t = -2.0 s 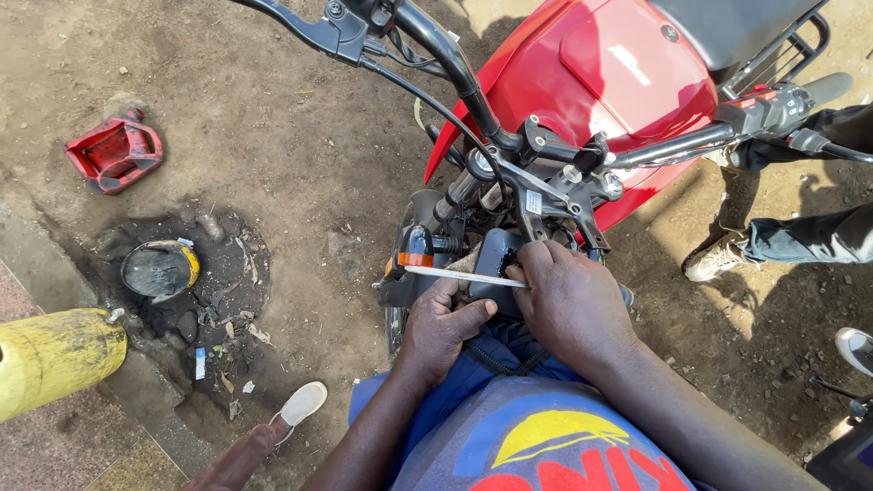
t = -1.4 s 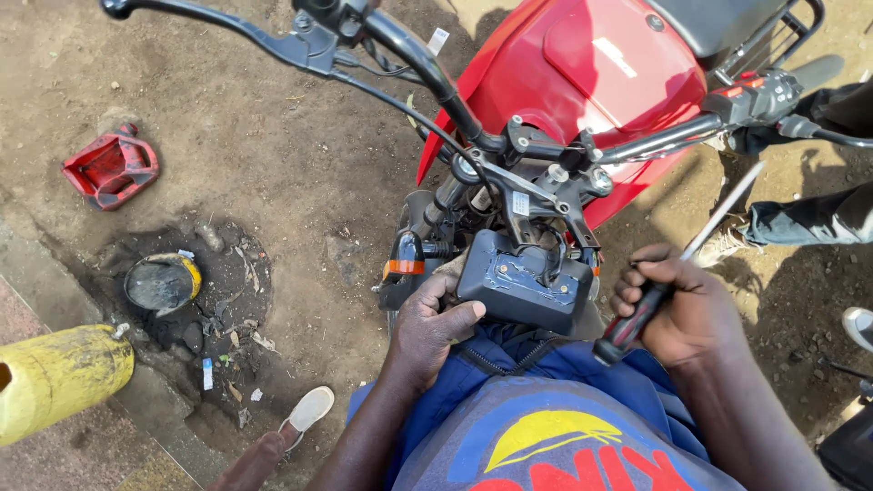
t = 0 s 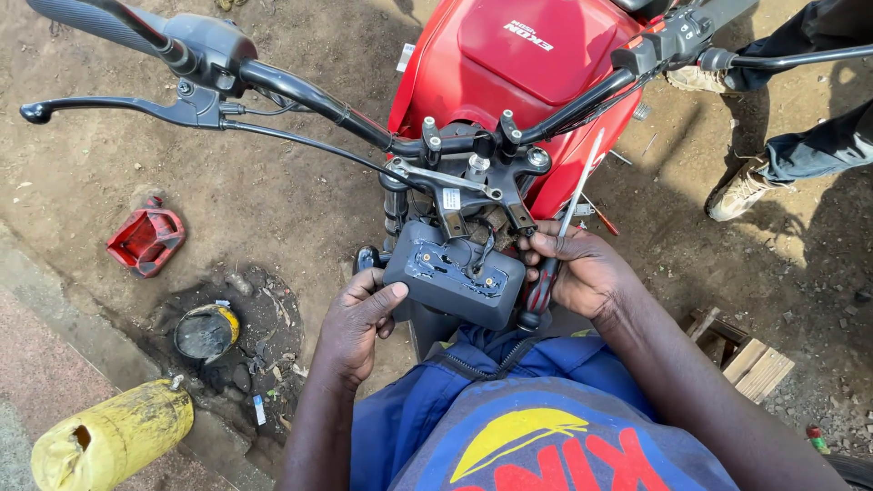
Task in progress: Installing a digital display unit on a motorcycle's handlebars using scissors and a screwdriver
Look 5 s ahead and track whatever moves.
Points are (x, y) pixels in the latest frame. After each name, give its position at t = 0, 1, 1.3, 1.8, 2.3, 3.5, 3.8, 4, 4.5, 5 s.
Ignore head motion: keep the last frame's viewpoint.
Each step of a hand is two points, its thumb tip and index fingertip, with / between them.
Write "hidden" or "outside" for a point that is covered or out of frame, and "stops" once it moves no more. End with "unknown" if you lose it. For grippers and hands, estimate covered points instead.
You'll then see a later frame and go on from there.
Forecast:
black digital display unit: (454, 276) (443, 270) (446, 272) (461, 270) (462, 270) (485, 281) stops
screwdriver with red and black handle: (558, 243) (543, 243) (555, 239) (562, 234) (563, 234) (563, 232) stops
left hand: (405, 287)/(402, 285) (392, 277)/(392, 274) (394, 279)/(394, 276) (409, 269)/(410, 277) (407, 274)/(402, 272) (412, 271)/(411, 252) (426, 292)/(422, 265) (430, 283)/(424, 269) (494, 237)/(499, 222) (524, 191)/(527, 200)
right hand: (532, 242)/(527, 231) (522, 234)/(517, 225) (535, 233)/(524, 225) (534, 221)/(527, 231) stops

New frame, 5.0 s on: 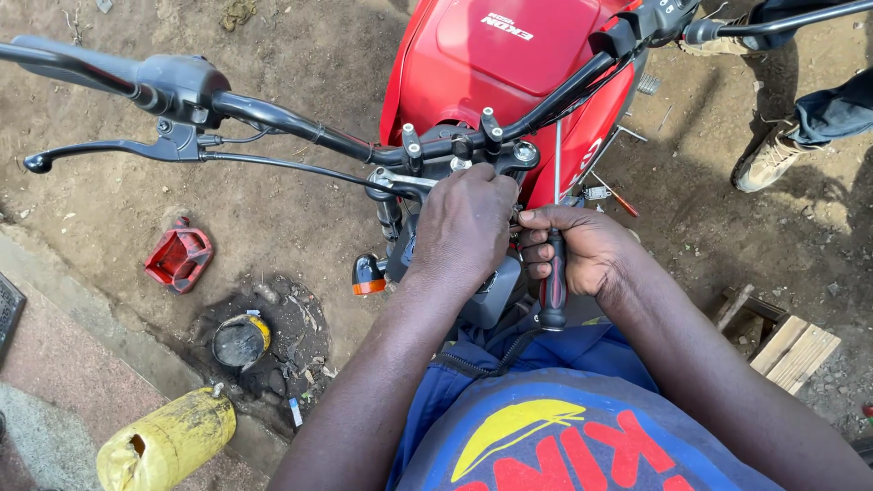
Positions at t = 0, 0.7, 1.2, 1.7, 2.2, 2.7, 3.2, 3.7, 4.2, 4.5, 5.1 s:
left hand: (505, 196)/(510, 203) (502, 208)/(507, 216) (515, 215)/(504, 229) (515, 221)/(505, 235) (513, 211)/(504, 224) (508, 195)/(505, 214) (526, 203)/(519, 212) (524, 206)/(521, 213) (519, 193)/(514, 208) (524, 201)/(518, 211) (519, 199)/(525, 203)
right hand: (520, 219)/(531, 224) (520, 221)/(533, 223) (520, 221)/(532, 221) (519, 213)/(527, 218) (517, 216)/(530, 216) (517, 216)/(530, 214) (521, 219)/(530, 215) (530, 223)/(539, 217) (517, 236)/(524, 228) stops

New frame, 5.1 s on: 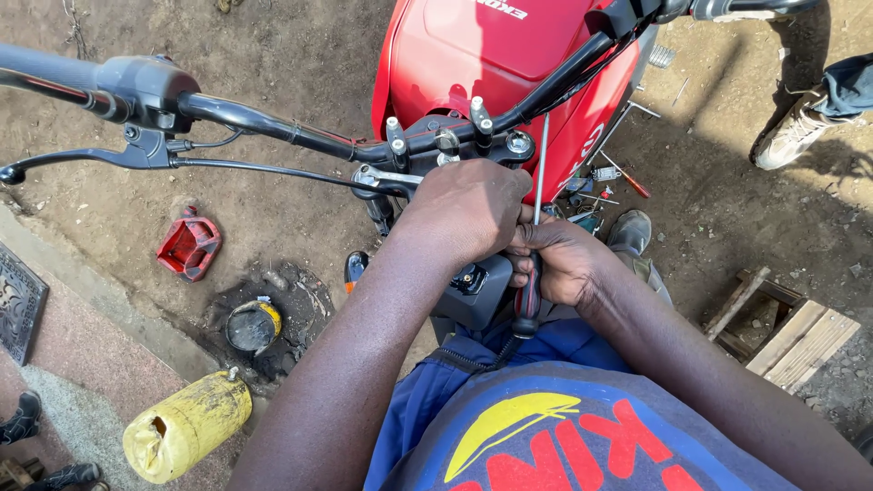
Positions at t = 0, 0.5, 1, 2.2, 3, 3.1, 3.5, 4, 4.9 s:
screwdriver with red and black handle: (536, 228) (535, 228) (536, 226) (613, 239) (520, 265) (517, 265) (495, 270) (478, 266) (507, 212)
small metal bolt: hidden hidden hidden (541, 254) (453, 314) (447, 315) (446, 334) (426, 314) (460, 257)
left hand: (508, 198)/(514, 202) (509, 194)/(514, 198) (507, 198)/(514, 206) (511, 265)/(515, 243) (425, 323)/(431, 305) (422, 327)/(426, 313) (420, 336)/(428, 332) (400, 320)/(403, 311) (392, 290)/(400, 273)
right hand: (503, 233)/(506, 223) (500, 236)/(503, 225) (505, 234)/(508, 225) (570, 278)/(523, 222) (471, 316)/(471, 305) (470, 318)/(470, 309) (461, 341)/(455, 327) (440, 324)/(442, 309) (467, 246)/(472, 248)

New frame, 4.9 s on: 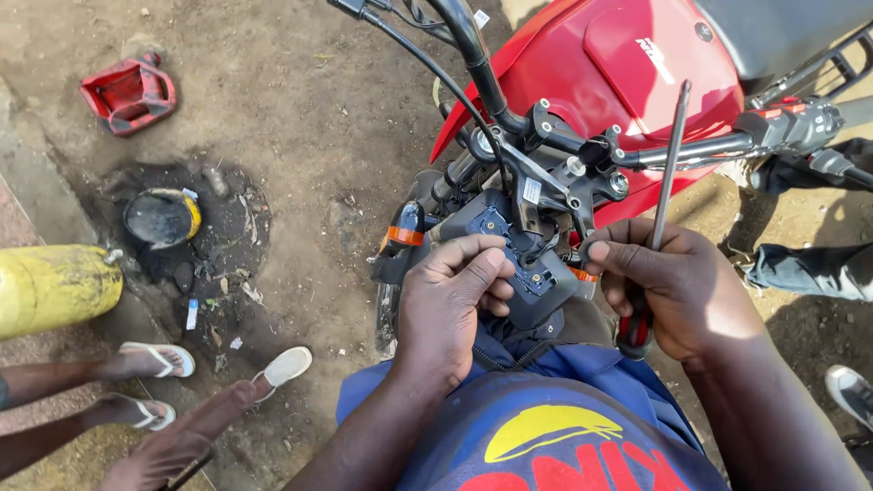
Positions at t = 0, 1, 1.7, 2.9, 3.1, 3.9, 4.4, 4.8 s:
black digital display unit: (510, 259) (506, 248) (494, 233) stops
screwdriver with red and black handle: (656, 239) (689, 204) (632, 202) (568, 212) (569, 215) (557, 196) (548, 198) (538, 191)
small metal bolt: (577, 256) (622, 245) hidden hidden hidden hidden hidden hidden
left hand: (495, 256)/(503, 244) (510, 253)/(512, 244) (523, 238)/(523, 228) (524, 239)/(527, 232) (528, 234)/(530, 231) stops
right hand: (594, 250)/(592, 254) (640, 246)/(622, 247) (604, 236)/(593, 234) (537, 214)/(540, 210) (537, 218)/(540, 215) (533, 220)/(531, 212) (533, 230)/(535, 219) (530, 224)/(526, 215)

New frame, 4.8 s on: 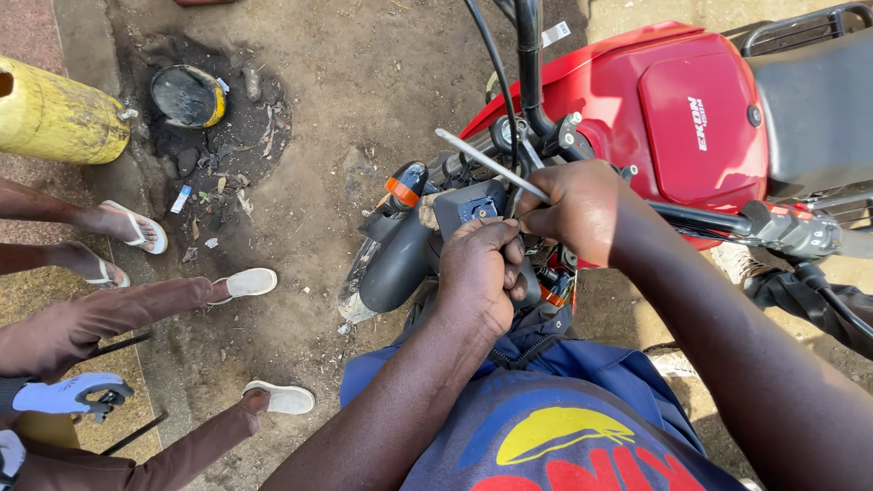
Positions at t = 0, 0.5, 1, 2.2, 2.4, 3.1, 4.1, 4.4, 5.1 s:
black digital display unit: (477, 218) (477, 217) (477, 213) (476, 215) (477, 213) (474, 213) (484, 230) (485, 245) (485, 245)
screwdriver with red and black handle: (539, 195) (548, 192) (541, 219) (523, 191) (524, 197) (535, 213) (552, 196) (549, 224) (576, 342)
small silver spanner: (532, 154) (532, 154) (532, 154) (532, 154) (532, 154) (532, 154) (532, 154) (534, 182) hidden
left hand: (514, 226)/(518, 225) (515, 227)/(516, 226) (511, 228)/(514, 226) (512, 232)/(513, 225) (512, 232)/(515, 224) (512, 228)/(508, 228) (486, 236)/(495, 224) (481, 240)/(487, 222) (517, 299)/(526, 285)
right hand: (520, 223)/(520, 214) (520, 224)/(524, 215) (522, 227)/(534, 216) (505, 213)/(515, 216) (517, 222)/(529, 217) (526, 216)/(534, 221) (554, 211)/(579, 207) (545, 232)/(560, 215) (561, 359)/(571, 357)

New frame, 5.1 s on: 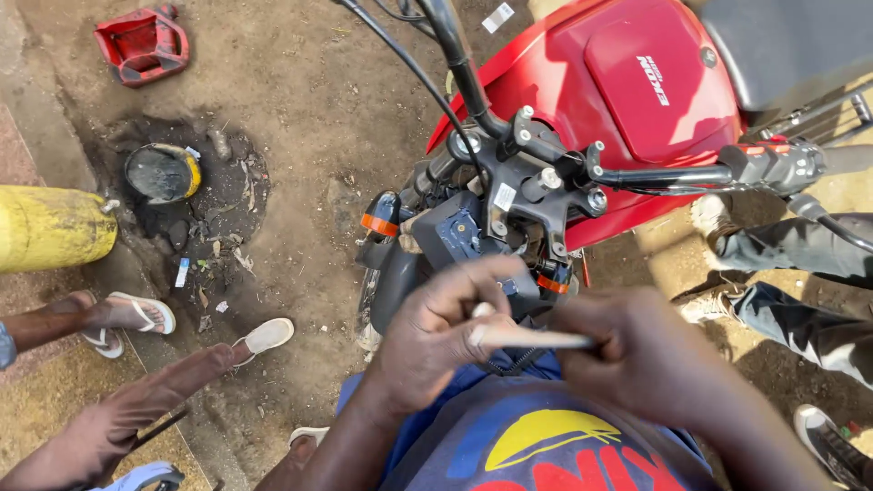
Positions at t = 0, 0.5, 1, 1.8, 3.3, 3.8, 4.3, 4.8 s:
black digital display unit: (471, 245) (471, 245) (471, 245) (471, 245) (544, 219) (553, 224) (544, 242) (528, 278)
screwdriver with red and black handle: (580, 341) (700, 318) hidden hidden hidden hidden hidden hidden
small silver spanner: hidden hidden hidden (649, 347) (658, 239) (656, 273) (646, 272) (641, 192)
left hand: (505, 319)/(513, 300) (513, 287)/(518, 272) (438, 279)/(438, 267) (399, 261)/(435, 213) (493, 158)/(487, 184) (502, 169)/(507, 157) (502, 199)/(486, 200) (517, 309)/(516, 287)
right hand: (569, 362)/(578, 358) (675, 318)/(659, 318) (608, 331)/(603, 333) (607, 327)/(592, 314) (610, 255)/(595, 240) (616, 249)/(602, 212) (619, 240)/(607, 243) (560, 242)/(587, 185)

